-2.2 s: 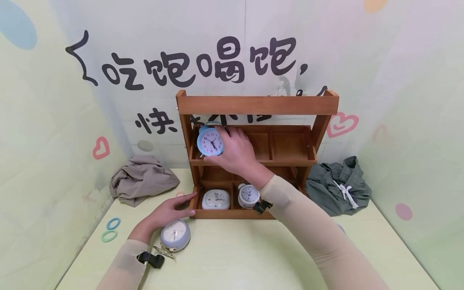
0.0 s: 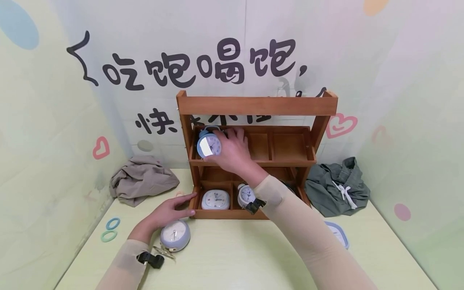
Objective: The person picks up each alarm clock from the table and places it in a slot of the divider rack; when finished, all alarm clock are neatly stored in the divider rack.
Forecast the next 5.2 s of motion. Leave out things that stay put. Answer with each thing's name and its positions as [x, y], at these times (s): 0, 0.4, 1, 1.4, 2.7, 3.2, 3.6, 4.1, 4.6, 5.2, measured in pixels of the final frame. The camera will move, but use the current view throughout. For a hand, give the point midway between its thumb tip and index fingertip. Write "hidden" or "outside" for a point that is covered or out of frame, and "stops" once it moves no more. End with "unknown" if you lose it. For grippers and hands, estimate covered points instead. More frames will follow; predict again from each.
round lavender alarm clock with gold stand: [175, 236] [175, 236] [175, 236] [175, 236] [174, 237] [181, 239] [196, 240] [204, 240] [203, 240] [208, 239]
right hand: [209, 144] [213, 156] [211, 204] [200, 232] [172, 243] [180, 245] [195, 246] [203, 241] [202, 241] [206, 242]

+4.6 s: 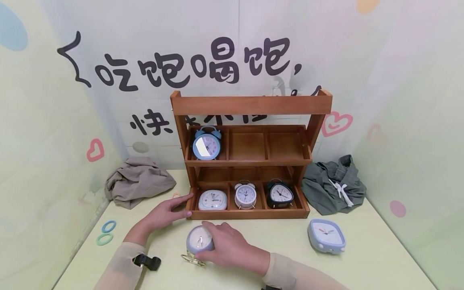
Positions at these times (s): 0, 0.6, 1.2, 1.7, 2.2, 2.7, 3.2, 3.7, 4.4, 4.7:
round lavender alarm clock with gold stand: [200, 241] [204, 240] [212, 234] [228, 207] [247, 162] [251, 142] [249, 139] [247, 141] stops
right hand: [199, 242] [203, 243] [210, 236] [227, 206] [245, 163] [250, 142] [247, 139] [244, 142] stops

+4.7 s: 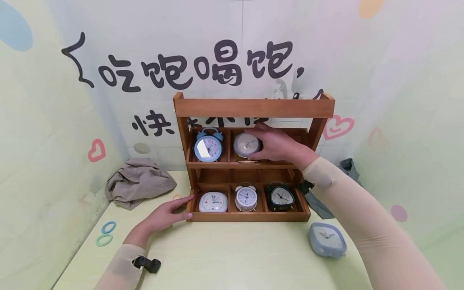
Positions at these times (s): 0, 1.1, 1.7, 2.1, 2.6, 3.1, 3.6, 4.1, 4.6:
right hand: [247, 146] [270, 157] [295, 192] [304, 210] [313, 225] [321, 233] [326, 239] stops

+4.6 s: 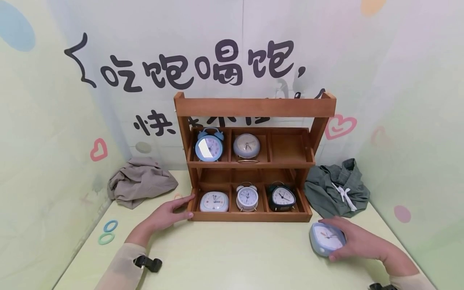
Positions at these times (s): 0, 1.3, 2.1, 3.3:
square light blue alarm clock: [328, 239] [318, 186] [296, 150] hidden
right hand: [327, 241] [317, 189] [296, 151] unknown

